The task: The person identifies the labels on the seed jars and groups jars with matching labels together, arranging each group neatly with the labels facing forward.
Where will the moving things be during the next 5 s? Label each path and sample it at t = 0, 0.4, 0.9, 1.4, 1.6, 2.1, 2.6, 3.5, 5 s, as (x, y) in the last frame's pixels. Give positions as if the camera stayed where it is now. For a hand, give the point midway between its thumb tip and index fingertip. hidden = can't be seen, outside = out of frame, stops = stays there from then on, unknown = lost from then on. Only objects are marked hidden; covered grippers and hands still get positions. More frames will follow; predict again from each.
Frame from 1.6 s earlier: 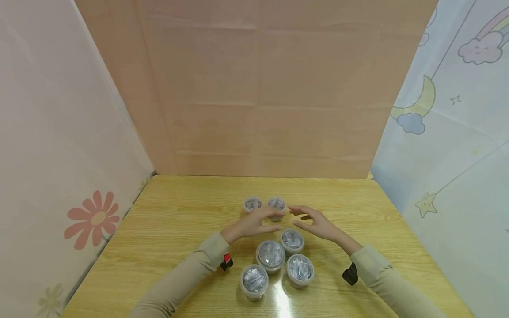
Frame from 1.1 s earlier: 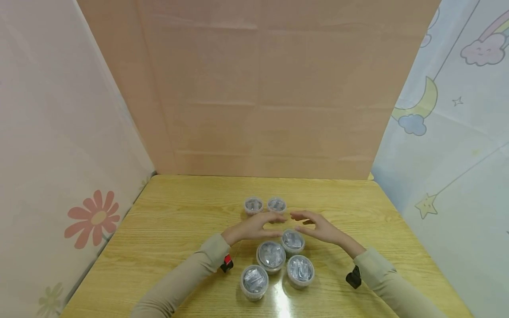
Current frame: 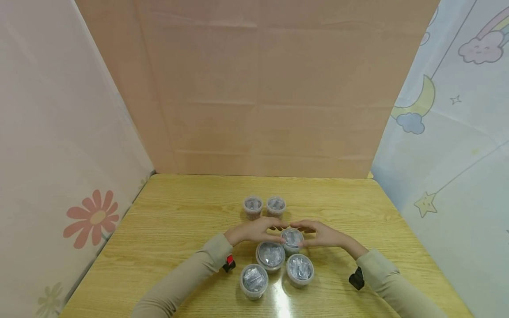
seed jar with teal label: (292, 240) (292, 240) (292, 240) (292, 235) (292, 234) (291, 230) (288, 226) (284, 218) (274, 213)
left hand: (292, 237) (292, 239) (292, 238) (292, 233) (291, 231) (290, 225) (289, 223) (283, 214) (272, 209)
right hand: (300, 237) (300, 241) (299, 241) (299, 235) (298, 234) (298, 229) (296, 223) (295, 216) (285, 210)

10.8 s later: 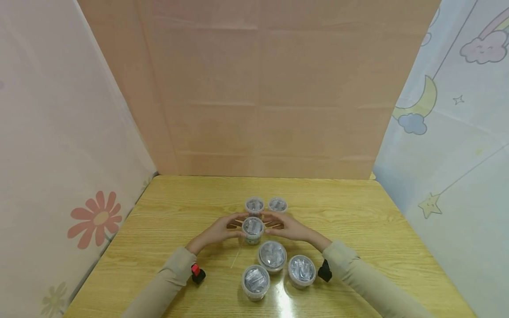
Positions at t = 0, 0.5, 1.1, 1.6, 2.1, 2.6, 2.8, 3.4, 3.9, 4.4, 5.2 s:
left hand: (250, 228) (248, 224) (247, 222) (247, 223) (248, 226) (251, 234) (253, 237) (257, 243) (260, 251) (261, 254) (263, 255)
right hand: (267, 224) (272, 223) (277, 225) (280, 229) (282, 230) (283, 235) (284, 237) (283, 241) (282, 245) (281, 250) (279, 254)

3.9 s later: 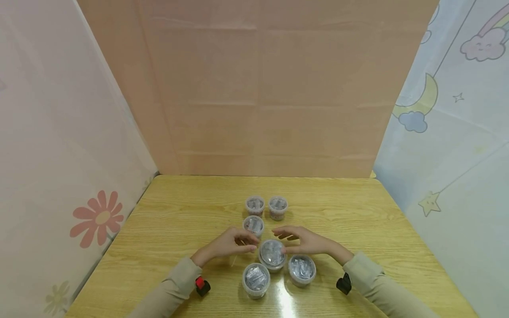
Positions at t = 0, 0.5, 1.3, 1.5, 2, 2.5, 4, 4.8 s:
large seed jar with pale label: (272, 255) (272, 255) (273, 255) (273, 255) (272, 255) (272, 255) (273, 240) (273, 234)
left hand: (260, 250) (261, 252) (263, 253) (263, 253) (264, 254) (264, 255) (265, 235) (267, 229)
right hand: (282, 244) (281, 248) (278, 252) (278, 252) (278, 253) (278, 252) (280, 233) (281, 223)

